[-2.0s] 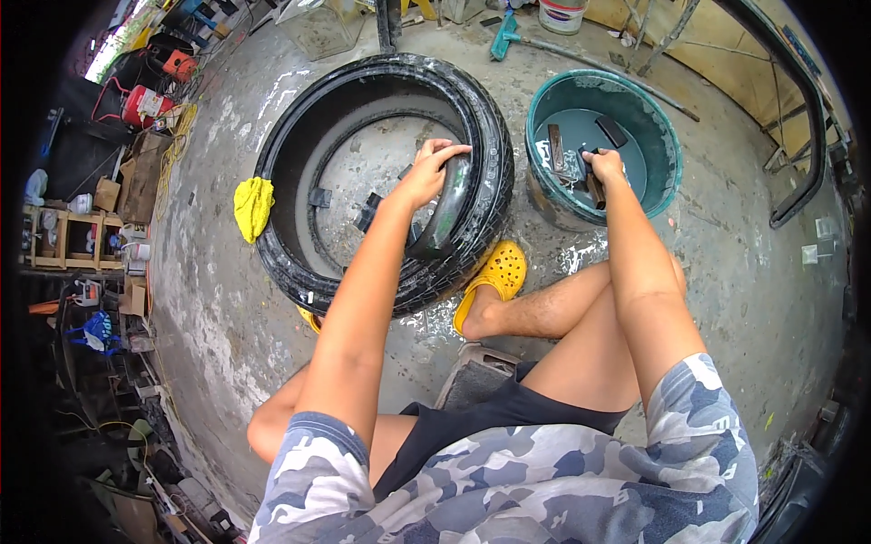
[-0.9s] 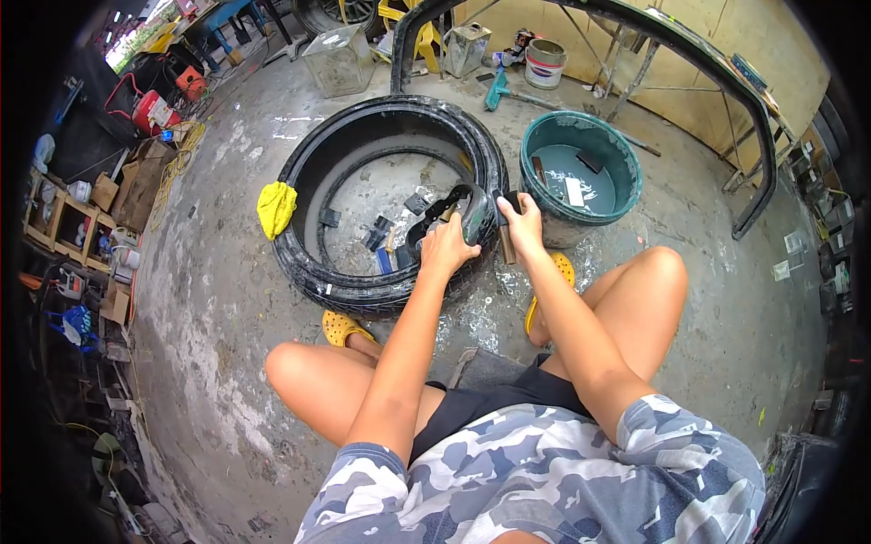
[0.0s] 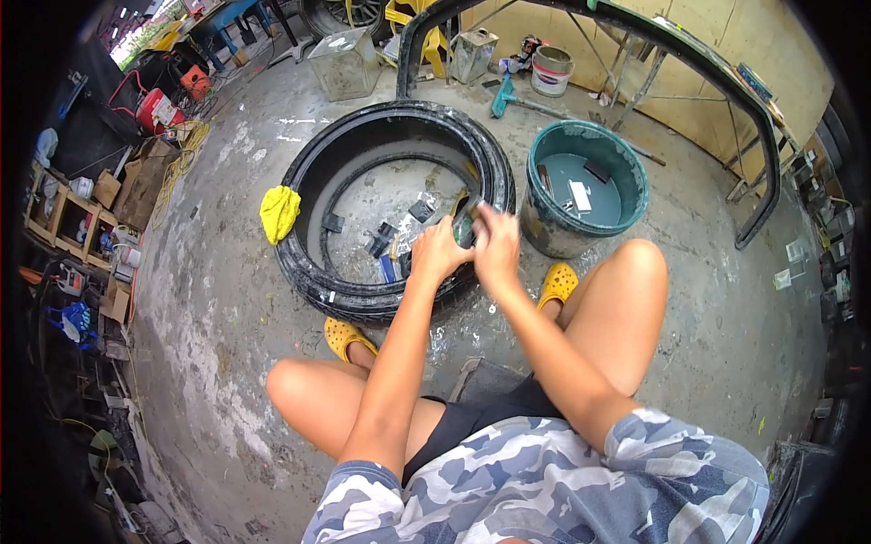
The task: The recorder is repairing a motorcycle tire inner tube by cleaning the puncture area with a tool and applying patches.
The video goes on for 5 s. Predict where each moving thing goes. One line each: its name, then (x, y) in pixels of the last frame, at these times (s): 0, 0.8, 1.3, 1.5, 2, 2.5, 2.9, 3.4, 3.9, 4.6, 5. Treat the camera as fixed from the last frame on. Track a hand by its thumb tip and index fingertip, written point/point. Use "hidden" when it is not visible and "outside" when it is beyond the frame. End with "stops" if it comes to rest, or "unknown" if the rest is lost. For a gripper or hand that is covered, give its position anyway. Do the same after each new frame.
brown sanding stick with dark sandpaper: (480, 222) (517, 236) (500, 232) (495, 234) (502, 210) (487, 244) (487, 228) (498, 225) (498, 217) (513, 198) (576, 201)
left hand: (480, 250)/(451, 226) (495, 223)/(490, 231) (488, 213)/(479, 234) (485, 215)/(475, 235) (483, 215)/(476, 235) (478, 217)/(470, 234) (477, 215)/(468, 234) (479, 216)/(469, 234) (478, 217)/(469, 235) (477, 217)/(468, 233) (495, 227)/(478, 234)
right hand: (481, 227)/(484, 209) (530, 217)/(531, 205) (500, 233)/(511, 213) (494, 239)/(505, 221) (500, 221)/(508, 203) (491, 243)/(501, 223) (493, 233)/(500, 213) (498, 233)/(505, 215) (498, 226)/(508, 208) (518, 200)/(521, 186) (569, 189)/(569, 177)

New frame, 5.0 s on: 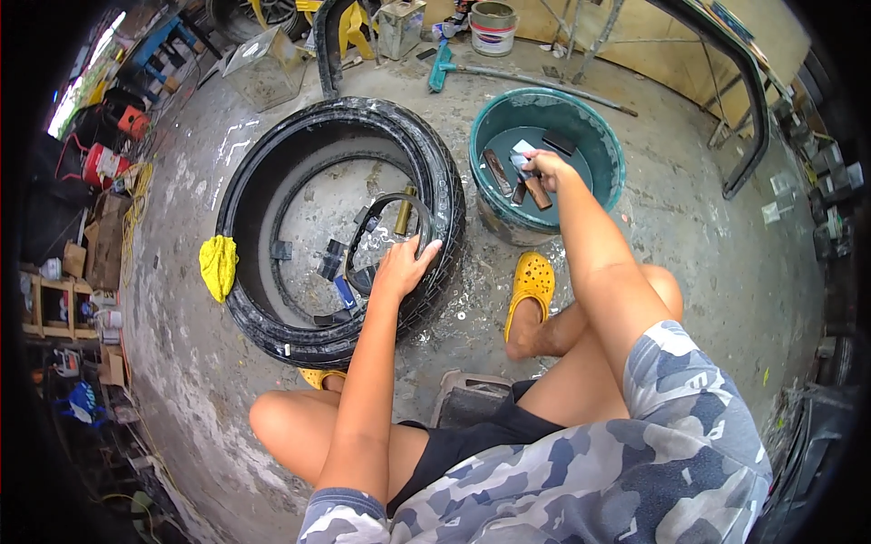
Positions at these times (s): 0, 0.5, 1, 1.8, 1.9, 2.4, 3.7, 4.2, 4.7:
brown sanding stick with dark sandpaper: (531, 178) (528, 177) (459, 211) (440, 216) (432, 262) (437, 213) (433, 195) (437, 259) (441, 219)
left hand: (436, 241)/(420, 247) (443, 255)/(422, 250) (420, 233)/(418, 242) (415, 237)/(415, 245) (409, 244)/(410, 247) (423, 235)/(419, 252) (424, 234)/(417, 254) (424, 244)/(412, 261) (423, 244)/(407, 259)
right hand: (521, 166)/(518, 152) (519, 162)/(520, 158) (450, 185)/(455, 164) (434, 227)/(439, 219) (431, 249)/(435, 239) (435, 222)/(435, 212) (428, 211)/(423, 196) (438, 245)/(439, 235) (439, 219)/(443, 213)

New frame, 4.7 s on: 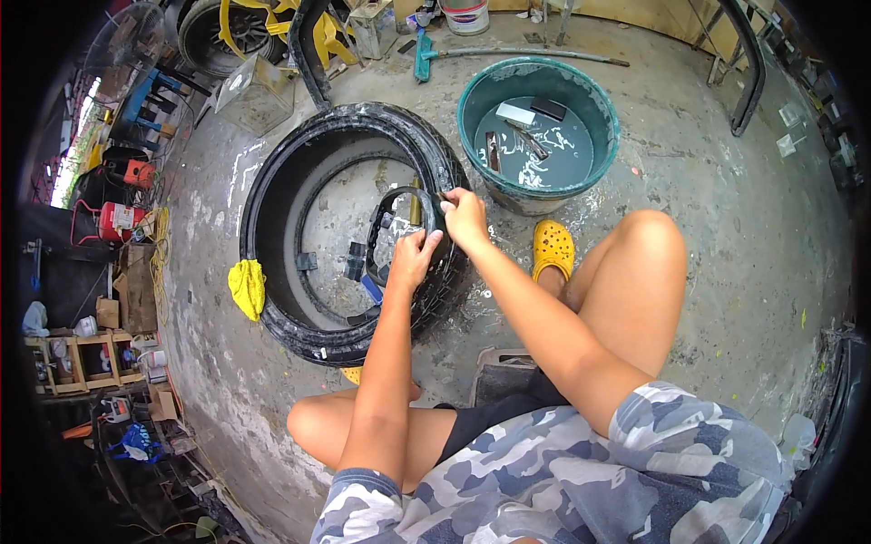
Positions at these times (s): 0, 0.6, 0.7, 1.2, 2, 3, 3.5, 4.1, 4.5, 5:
black ring-shaped plastic part with green patches: (407, 230) (346, 302) (349, 351) (396, 393) (424, 356) (422, 350) (404, 349) stops
brown sanding stick with dark sandpaper: (449, 204) (427, 242) (412, 246) (383, 283) (395, 314) (405, 335) (399, 324) (389, 322) stops
left hand: (435, 231)/(423, 248) (386, 331)/(370, 328) (396, 369)/(377, 362) (432, 387)/(432, 389) (455, 326)/(445, 327) (466, 314)/(440, 310) (354, 359)/(370, 350) (360, 353)/(380, 350) stops
right hand: (447, 204)/(450, 198) (420, 212)/(419, 203) (399, 219)/(396, 213) (363, 263)/(361, 263) (399, 324)/(387, 310) (421, 337)/(398, 333) (416, 324)/(384, 322) (400, 318)/(378, 322) (393, 325)/(374, 325) (392, 322)/(374, 323)

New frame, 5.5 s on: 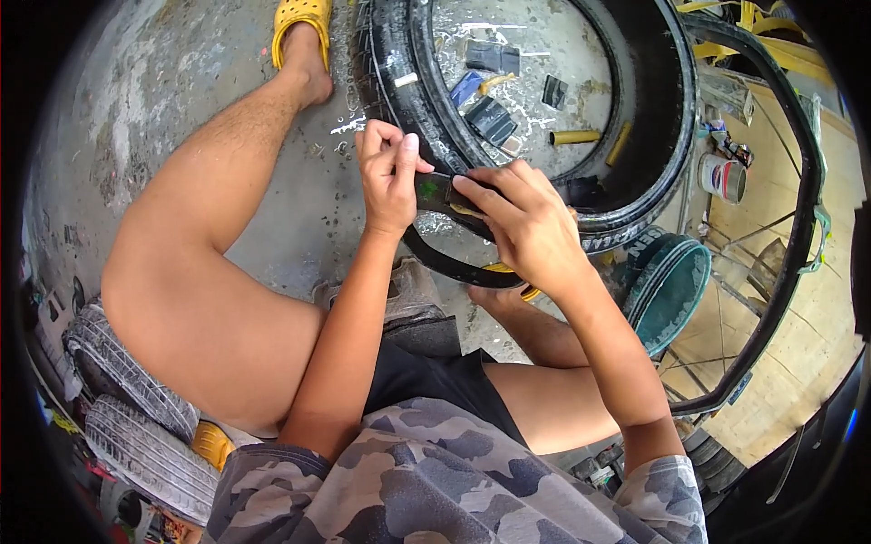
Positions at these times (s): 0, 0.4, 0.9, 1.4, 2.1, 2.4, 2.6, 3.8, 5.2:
black ring-shaped plastic part with green patches: (456, 227) (446, 227) (447, 225) (437, 226) (466, 223) (457, 220) (463, 220) (469, 222) (425, 199)
brown sanding stick with dark sandpaper: (471, 199) (457, 197) (478, 204) (515, 215) (555, 264) (534, 253) (531, 240) (546, 281) (526, 260)
left hand: (411, 137)/(422, 168) (410, 135)/(425, 165) (408, 132)/(425, 163) (419, 132)/(432, 162) (426, 133)/(437, 161) (403, 134)/(415, 166) (413, 133)/(422, 162) (407, 132)/(419, 159) (376, 116)/(382, 150)
right hand: (501, 229)/(474, 184) (494, 246)/(462, 189) (484, 222)/(471, 184) (482, 247)/(469, 222) (526, 280)/(523, 267) (509, 277)/(506, 253) (507, 267)/(497, 243) (532, 286)/(527, 266) (486, 272)/(490, 255)

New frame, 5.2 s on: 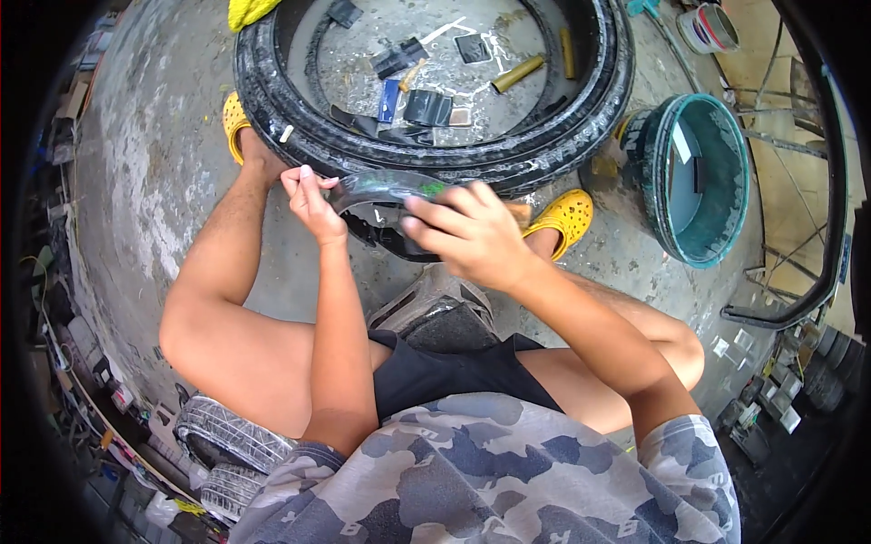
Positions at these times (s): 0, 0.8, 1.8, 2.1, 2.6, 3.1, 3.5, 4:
black ring-shaped plastic part with green patches: (385, 205) (407, 204) (386, 217) (384, 219) (387, 213) (369, 223) (370, 227) (385, 215)
brown sanding stick with dark sandpaper: (470, 211) (452, 193) (461, 209) (439, 195) (429, 200) (378, 203) (381, 203) (446, 225)
left hand: (304, 167)/(328, 187) (325, 165)/(353, 179) (330, 167)/(351, 187) (326, 168)/(347, 189) (337, 164)/(355, 187) (332, 169)/(350, 192) (327, 169)/(346, 195) (330, 163)/(349, 190)
right hand: (439, 241)/(418, 223) (431, 205)/(412, 175) (448, 220)/(440, 195) (435, 208)/(425, 183) (419, 209)/(401, 186) (402, 219)/(364, 197) (403, 225)/(363, 207) (439, 239)/(417, 223)

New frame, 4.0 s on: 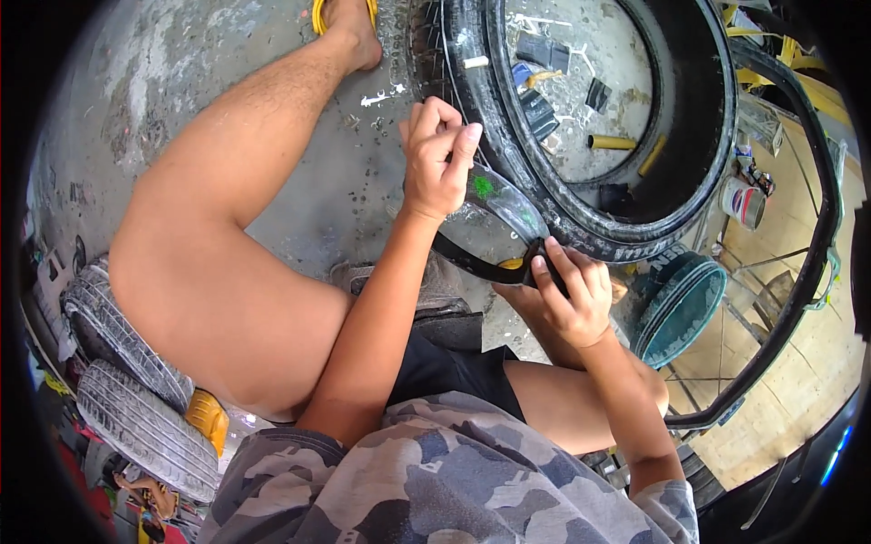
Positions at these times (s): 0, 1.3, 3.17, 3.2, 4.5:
black ring-shaped plastic part with green patches: (491, 218) (475, 215) (489, 184) (492, 184) (476, 178)
brown sanding stick with dark sandpaper: (551, 271) (516, 213) (556, 251) (555, 251) (512, 233)
left hand: (474, 126)/(458, 160) (440, 120)/(447, 159) (421, 106)/(422, 114) (420, 103)/(418, 108) (430, 108)/(425, 115)
right hand: (529, 272)/(529, 253) (514, 221)/(513, 188) (539, 242)/(560, 230) (541, 244)/(561, 231) (497, 254)/(487, 218)

